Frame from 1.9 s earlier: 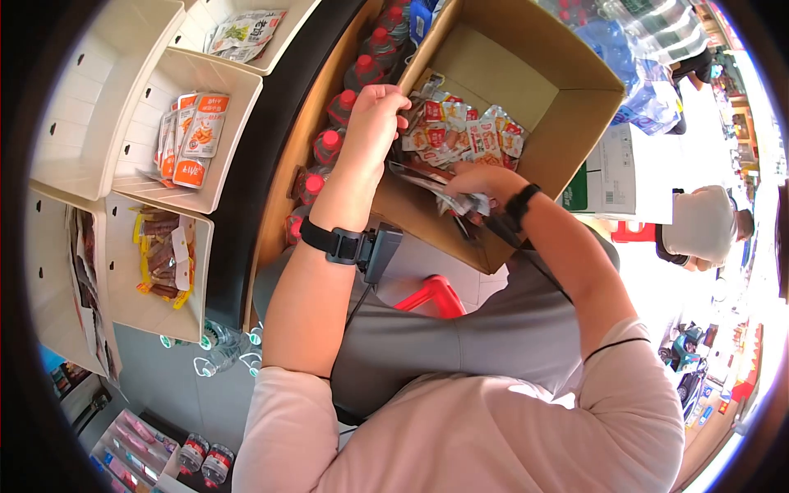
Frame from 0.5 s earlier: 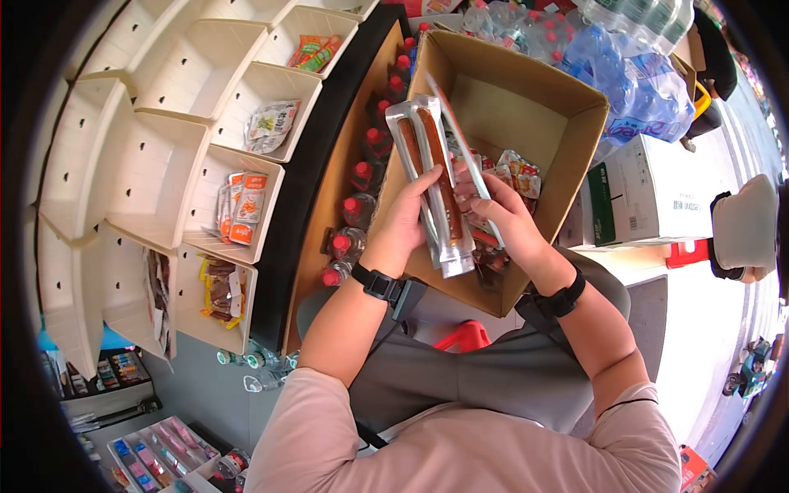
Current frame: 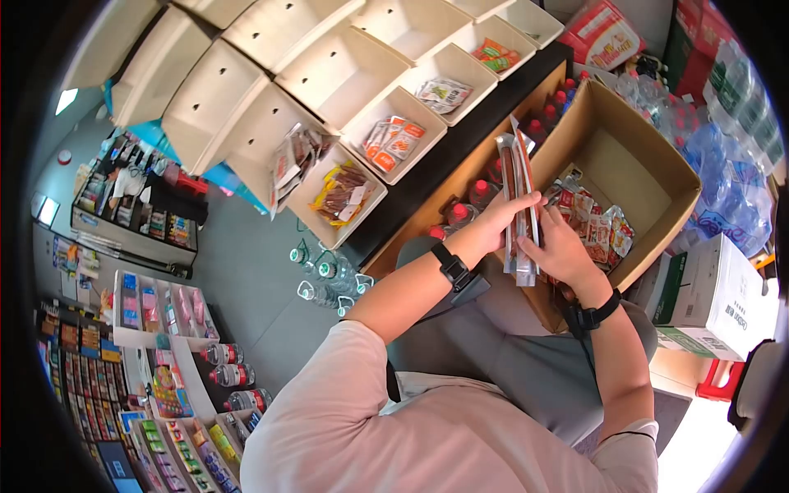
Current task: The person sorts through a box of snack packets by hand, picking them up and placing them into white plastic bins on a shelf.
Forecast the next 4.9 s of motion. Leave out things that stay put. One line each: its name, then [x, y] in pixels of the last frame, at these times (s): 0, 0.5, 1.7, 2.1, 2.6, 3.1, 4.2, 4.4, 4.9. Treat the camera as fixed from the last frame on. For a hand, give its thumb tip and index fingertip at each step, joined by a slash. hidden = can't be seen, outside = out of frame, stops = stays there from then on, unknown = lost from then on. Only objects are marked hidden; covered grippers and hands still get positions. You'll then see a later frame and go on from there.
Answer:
bunch of long silver sausage packets: [518, 200] [379, 217] [305, 134] [293, 162] stops
left hand: [534, 195]/[536, 192] [374, 201]/[398, 201] [327, 137]/[311, 104] [311, 162]/[318, 152] [508, 166]/[517, 165] [523, 173]/[527, 174] [507, 155]/[514, 157] stops
right hand: [522, 244]/[537, 205] [540, 217]/[542, 187] [547, 225]/[546, 200] [547, 228]/[544, 203] [579, 211]/[582, 195] [571, 244]/[576, 240] [542, 262]/[547, 257] [552, 264]/[557, 256] [555, 250]/[563, 249]

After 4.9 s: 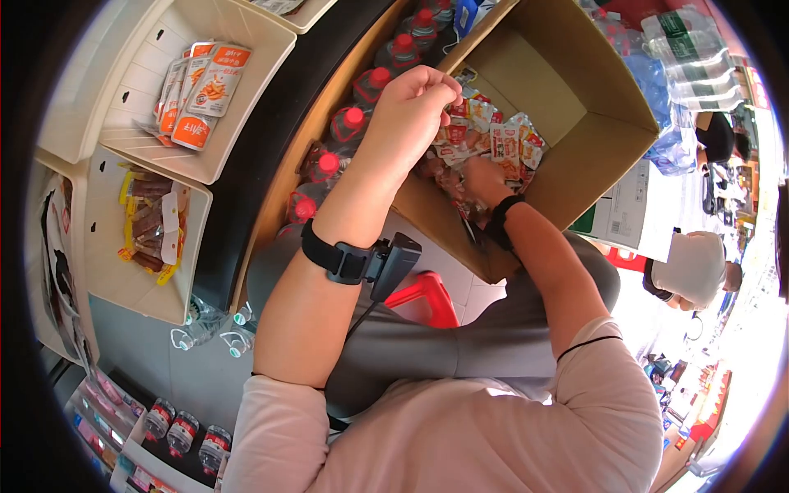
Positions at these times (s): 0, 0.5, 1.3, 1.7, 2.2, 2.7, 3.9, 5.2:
clear and yellow meat snack packets: hidden hidden [506, 147] [463, 117] [442, 111] [449, 110] [449, 117] [445, 91]
left hand: [452, 91]/[463, 91] [452, 95]/[459, 95] [480, 90]/[461, 75] [472, 105]/[459, 83] [453, 98]/[438, 77] [461, 100]/[447, 78] [465, 107]/[452, 84] [467, 101]/[456, 79]
right hand: [466, 181]/[474, 178] [460, 199]/[463, 188] [512, 138]/[505, 117] [487, 111]/[466, 82] [450, 189]/[452, 174] [469, 199]/[478, 201] [464, 201]/[468, 191] [422, 181]/[428, 165]

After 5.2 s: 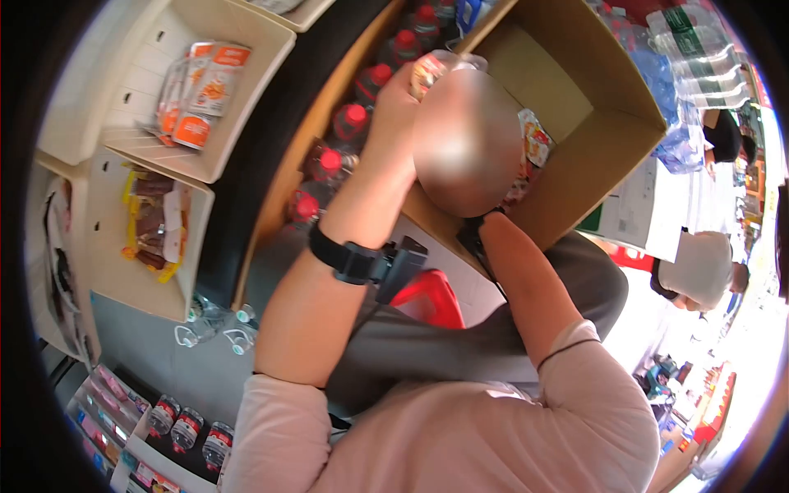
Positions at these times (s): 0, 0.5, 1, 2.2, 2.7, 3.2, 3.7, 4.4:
clear and yellow meat snack packets: [446, 86] [450, 98] [494, 107] hidden [108, 44] stops
left hand: [468, 96]/[456, 74] [450, 92]/[434, 65] [483, 81]/[480, 78] unknown
right hand: [427, 179]/[433, 163] [472, 164]/[470, 145] [507, 137]/[513, 115] [585, 179]/[592, 152] [582, 179]/[588, 156] [577, 165]/[579, 145] [526, 161]/[523, 148] [491, 135]/[495, 129]

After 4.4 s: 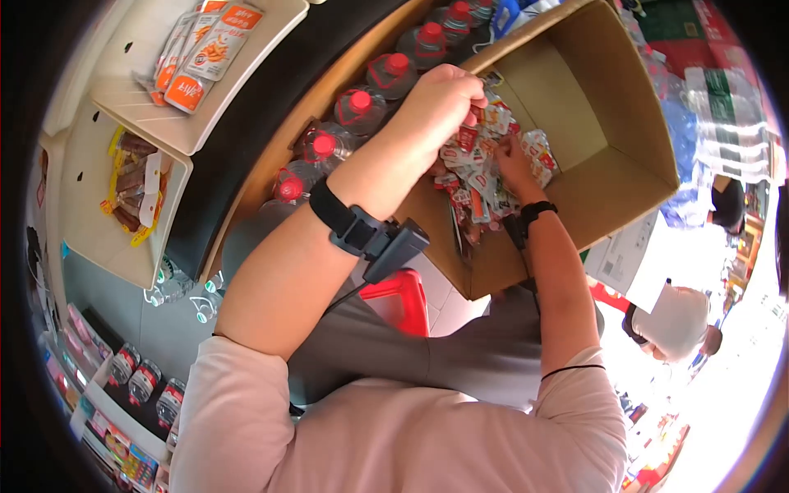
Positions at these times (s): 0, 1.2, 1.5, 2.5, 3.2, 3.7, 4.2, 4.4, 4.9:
clear and yellow meat snack packet: hidden [474, 104] [477, 108] [455, 88] [432, 83] [437, 89] [435, 95] [441, 93] [444, 90]
left hand: [481, 88]/[482, 88] [493, 100]/[490, 91] [495, 115]/[493, 93] [489, 88]/[475, 68] [474, 82]/[469, 66] [477, 95]/[469, 74] [479, 100]/[468, 77] [483, 100]/[471, 75] [476, 101]/[454, 73]
right hand: [497, 148]/[502, 143] [469, 235]/[485, 215] [484, 230]/[483, 220] [482, 180]/[483, 172] [470, 168]/[480, 151] [442, 162]/[450, 149] [423, 167]/[428, 158] [420, 173]/[428, 173] [496, 170]/[508, 159]

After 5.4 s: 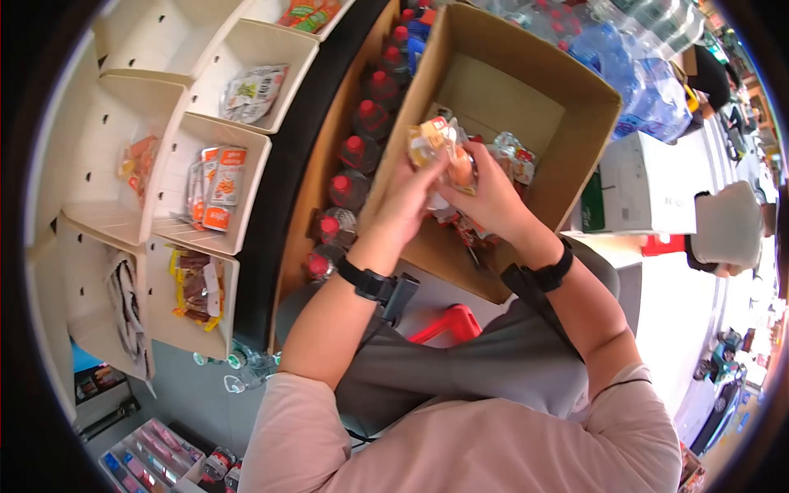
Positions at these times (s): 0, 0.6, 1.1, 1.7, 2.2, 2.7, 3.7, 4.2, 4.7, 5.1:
clear and yellow meat snack packet: [432, 148] [437, 147] [278, 165] [137, 159] stops
clear and yellow meat snack packet: [459, 169] [452, 163] [315, 182] [132, 186] stops
bunch of red and silver snack pouches: hidden hidden hidden hidden hidden hidden [440, 166] [459, 181] [449, 157] [474, 149]
left hand: [446, 152]/[442, 142] [447, 166]/[449, 134] [296, 183]/[309, 168] [95, 169]/[111, 159] [278, 153]/[294, 145] [290, 186]/[289, 183] [367, 161]/[364, 155] [448, 169]/[462, 169] [438, 135]/[467, 134] [462, 165]/[469, 146]
right hand: [443, 190]/[461, 149] [461, 190]/[473, 138] [492, 232]/[496, 143] [512, 217]/[510, 169] [506, 173]/[504, 150] [471, 223]/[473, 214] [451, 185]/[451, 176] [474, 234]/[478, 174] [502, 197]/[492, 136] [519, 160]/[506, 141]

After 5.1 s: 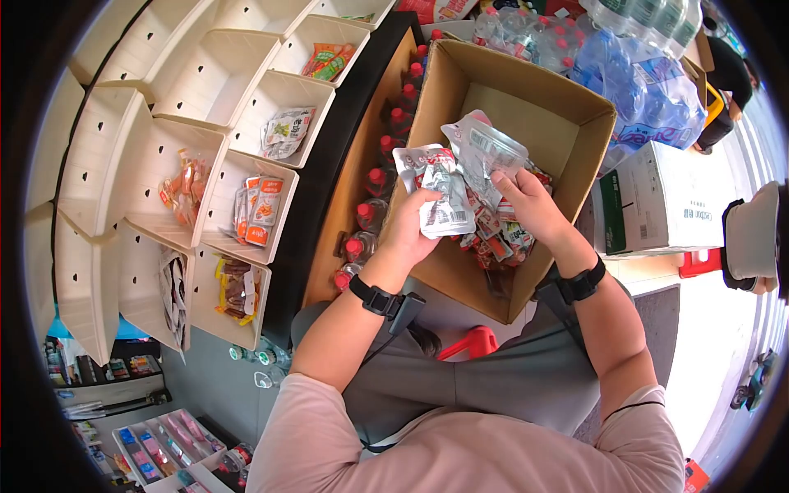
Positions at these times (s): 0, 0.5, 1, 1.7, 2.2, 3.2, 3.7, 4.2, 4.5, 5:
bunch of red and silver snack pouches: [459, 176] [443, 181] [454, 184] [447, 170] [432, 185] [233, 96] [233, 96] [233, 96] hidden hidden
left hand: [437, 192]/[449, 175] [400, 177]/[434, 167] [407, 177]/[436, 165] [409, 182]/[431, 169] [436, 193]/[434, 172] [386, 186]/[395, 186] [396, 202]/[393, 195] [399, 234]/[397, 226] [405, 236]/[402, 227] [411, 240]/[409, 230]
right hand: [487, 184]/[483, 167] [483, 182]/[472, 165] [497, 166]/[484, 157] [496, 167]/[497, 157] [468, 192]/[471, 186] [511, 180]/[514, 176] [475, 219]/[482, 209] [445, 205]/[458, 201] [463, 194]/[474, 187] [460, 203]/[467, 201]

